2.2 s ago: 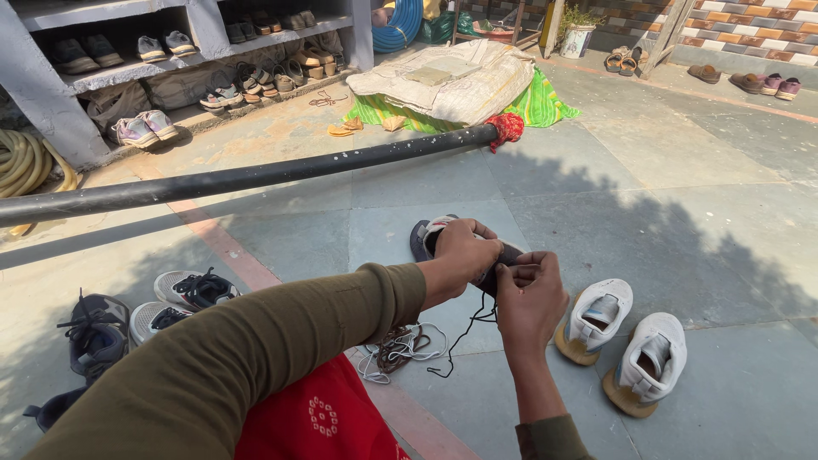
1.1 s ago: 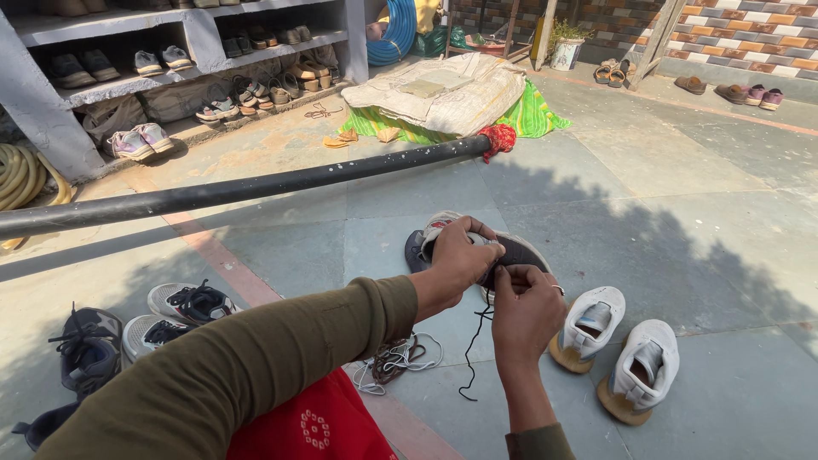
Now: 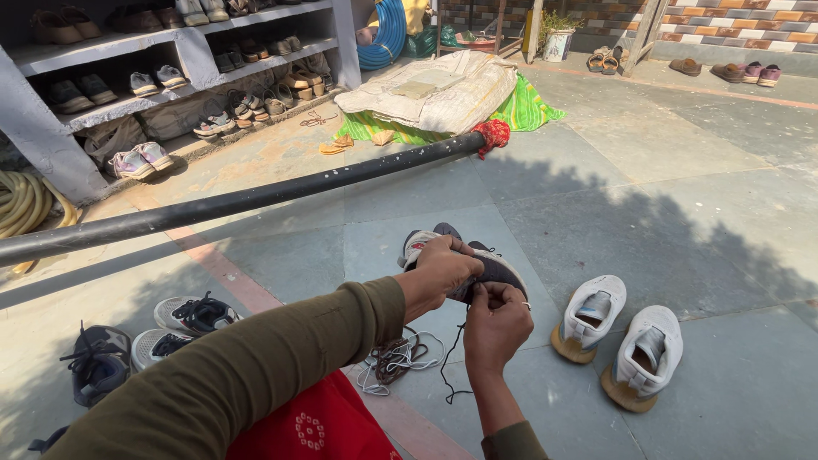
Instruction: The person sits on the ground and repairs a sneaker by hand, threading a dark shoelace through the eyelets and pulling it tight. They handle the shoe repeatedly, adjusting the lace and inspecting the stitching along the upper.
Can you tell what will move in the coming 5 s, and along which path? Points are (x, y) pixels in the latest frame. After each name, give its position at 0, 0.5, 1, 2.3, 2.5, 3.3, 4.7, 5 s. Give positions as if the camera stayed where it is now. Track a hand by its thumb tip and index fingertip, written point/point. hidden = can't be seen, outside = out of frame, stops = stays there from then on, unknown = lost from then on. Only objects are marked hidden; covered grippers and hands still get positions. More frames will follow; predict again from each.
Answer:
black and grey sneaker: (481, 268) (499, 252) (497, 239) (503, 248) (500, 247) (500, 245) (499, 259) (486, 264)
black shoelace: (458, 337) (494, 292) (477, 336) (478, 330) (490, 298) (490, 317) (506, 332) (474, 322)
left hand: (478, 271)/(471, 254) (491, 247)/(477, 227) (494, 246)/(484, 218) (495, 241)/(477, 220) (495, 246)/(481, 218) (500, 241)/(481, 214) (487, 279)/(508, 243) (484, 263)/(493, 239)
right hand: (481, 288)/(482, 293) (502, 260)/(507, 261) (504, 260)/(501, 259) (511, 258)/(505, 258) (505, 261)/(499, 259) (507, 259)/(501, 256) (519, 263)/(524, 271) (494, 267)/(516, 252)

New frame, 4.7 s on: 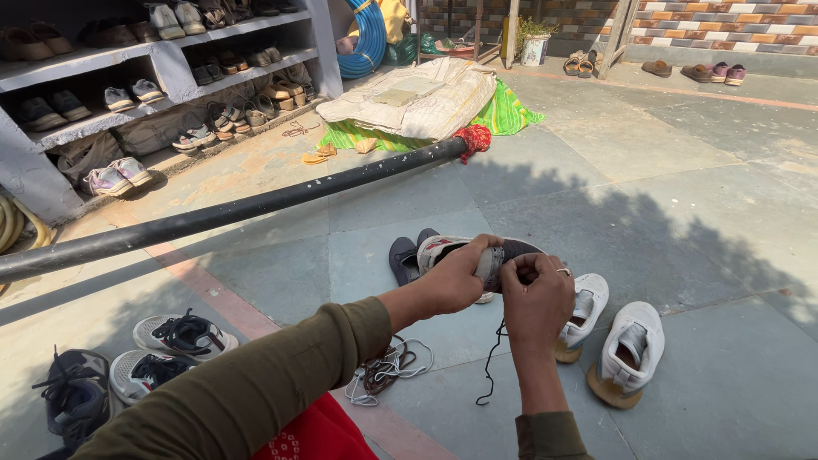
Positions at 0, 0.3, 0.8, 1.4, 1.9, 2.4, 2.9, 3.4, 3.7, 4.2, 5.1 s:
black and grey sneaker: (488, 262) (476, 267) (476, 276) (484, 273) (490, 273) (485, 270) (489, 271) (483, 268) (485, 265) (489, 262) (481, 253)
black shoelace: (497, 335) (465, 325) (434, 326) (460, 332) (461, 335) (470, 337) (463, 337) (464, 335) (457, 333) (452, 337) (445, 331)
left hand: (477, 283)/(497, 245) (473, 266)/(483, 242) (473, 264)/(466, 226) (482, 281)/(470, 263) (485, 286)/(475, 258) (486, 284)/(485, 262) (486, 285)/(480, 264) (484, 277)/(472, 253) (487, 281)/(472, 240) (486, 268)/(478, 240) (482, 256)/(492, 254)
right hand: (509, 265)/(513, 273) (484, 270)/(505, 255) (492, 269)/(494, 247) (500, 263)/(501, 245) (499, 269)/(504, 243) (498, 264)/(505, 242) (504, 266)/(507, 242) (498, 265)/(502, 241) (498, 263)/(506, 236) (506, 259)/(512, 233) (508, 253)/(504, 231)

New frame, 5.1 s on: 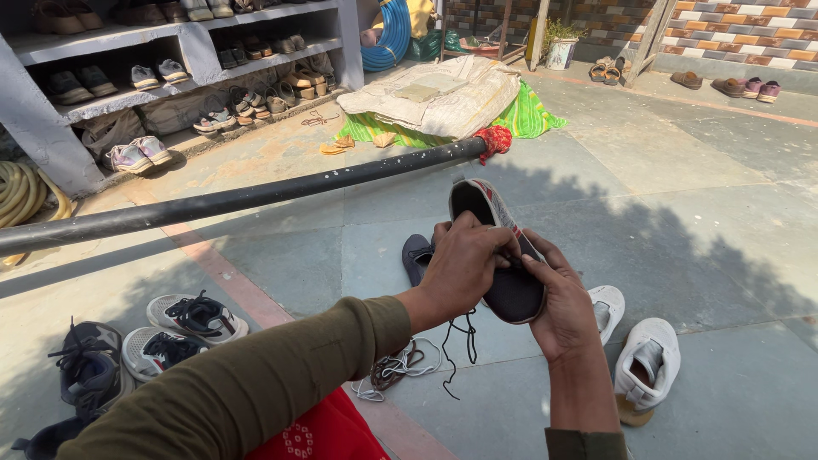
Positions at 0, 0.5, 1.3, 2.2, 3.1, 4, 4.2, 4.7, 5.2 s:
black and grey sneaker: (501, 256) (496, 261) (493, 282) (455, 282) (448, 288) (482, 290) (481, 289) (477, 288) (474, 292)
black shoelace: (460, 332) (465, 330) (465, 329) (487, 279) (488, 321) (469, 327) (463, 328) (452, 328) (443, 337)
left hand: (502, 259)/(513, 257) (502, 268)/(510, 261) (499, 274)/(511, 265) (463, 264)/(465, 230) (452, 267)/(451, 249) (467, 286)/(468, 261) (466, 289)/(469, 259) (463, 289)/(472, 257) (461, 287)/(477, 262)
right hand: (529, 258)/(525, 235) (514, 263)/(516, 262) (519, 270)/(518, 267) (621, 272)/(618, 272) (550, 263)/(557, 266) (495, 273)/(494, 269) (490, 277)/(490, 270) (489, 285)/(489, 279) (490, 290)/(482, 283)

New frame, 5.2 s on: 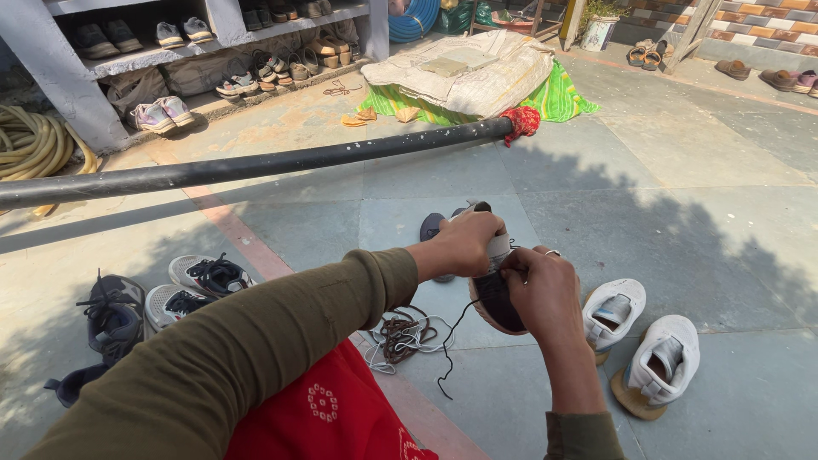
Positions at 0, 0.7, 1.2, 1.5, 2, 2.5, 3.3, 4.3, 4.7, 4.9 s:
black and grey sneaker: (495, 275) (492, 279) (494, 276) (498, 273) (494, 264) (495, 256) (508, 382) (518, 403) (514, 397) (510, 395)
black shoelace: (460, 317) (459, 315) (460, 310) (464, 308) (454, 307) (484, 310) (508, 416) (504, 432) stops
left hand: (481, 269)/(498, 246) (486, 272)/(502, 250) (483, 271)/(506, 242) (484, 269)/(507, 243) (476, 264)/(495, 253) (484, 263)/(498, 243) (506, 384)/(504, 360) (513, 400)/(511, 379) (511, 400)/(507, 374) (508, 398)/(503, 373)
right hand: (511, 274)/(504, 266) (500, 273)/(501, 269) (499, 273)/(497, 277) (501, 273)/(501, 278) (494, 272)/(495, 277) (508, 267)/(511, 270) (520, 379)/(524, 384) (523, 400)/(524, 402) (520, 395)/(526, 396) (520, 395)/(523, 393)

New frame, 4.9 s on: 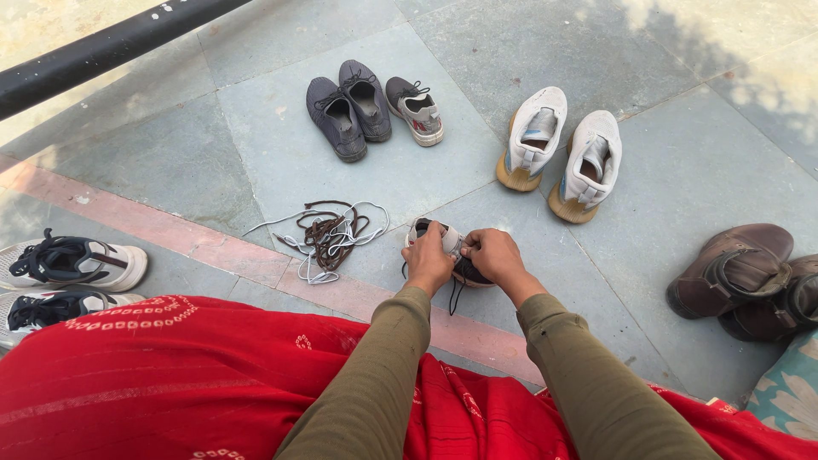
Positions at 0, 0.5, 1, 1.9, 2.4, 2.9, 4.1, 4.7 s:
right hand: (465, 251)/(467, 248) (470, 253)/(467, 250) (465, 262)/(464, 256) (468, 259)/(466, 255) (473, 258)/(474, 257) (470, 266)/(465, 261) (469, 269)/(467, 266) (466, 263)/(470, 263)

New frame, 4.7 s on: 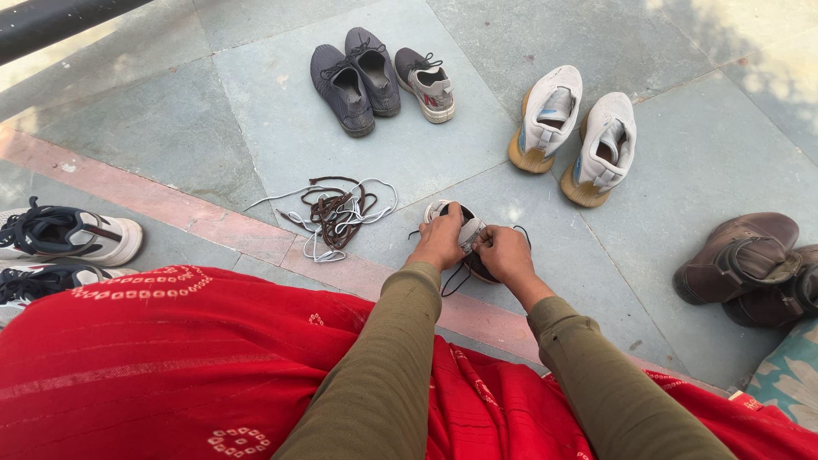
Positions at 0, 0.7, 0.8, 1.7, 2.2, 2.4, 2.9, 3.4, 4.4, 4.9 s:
black and grey sneaker: (470, 240) (468, 230) (468, 228) (477, 214) (478, 215) (480, 215) (450, 197) (468, 210) (452, 204) (434, 192)
black shoelace: (458, 272) (461, 263) (465, 263) (485, 227) (486, 221) (488, 221) (473, 208) (475, 215) (456, 227) (453, 238)
left hand: (460, 255)/(458, 223) (460, 241)/(459, 212) (467, 240)/(457, 211) (478, 220)/(463, 217) (480, 219)/(461, 216) (487, 218)/(475, 214) (454, 199)/(445, 198) (469, 205)/(466, 209) (444, 196)/(441, 197) (424, 188)/(418, 190)
right hand: (476, 246)/(480, 246) (474, 247)/(478, 237) (477, 243)/(482, 231) (499, 214)/(497, 207) (489, 223)/(498, 226) (491, 224)/(501, 228) (483, 224)/(492, 220) (475, 226)/(489, 218) (458, 239)/(476, 233) (457, 258)/(468, 259)

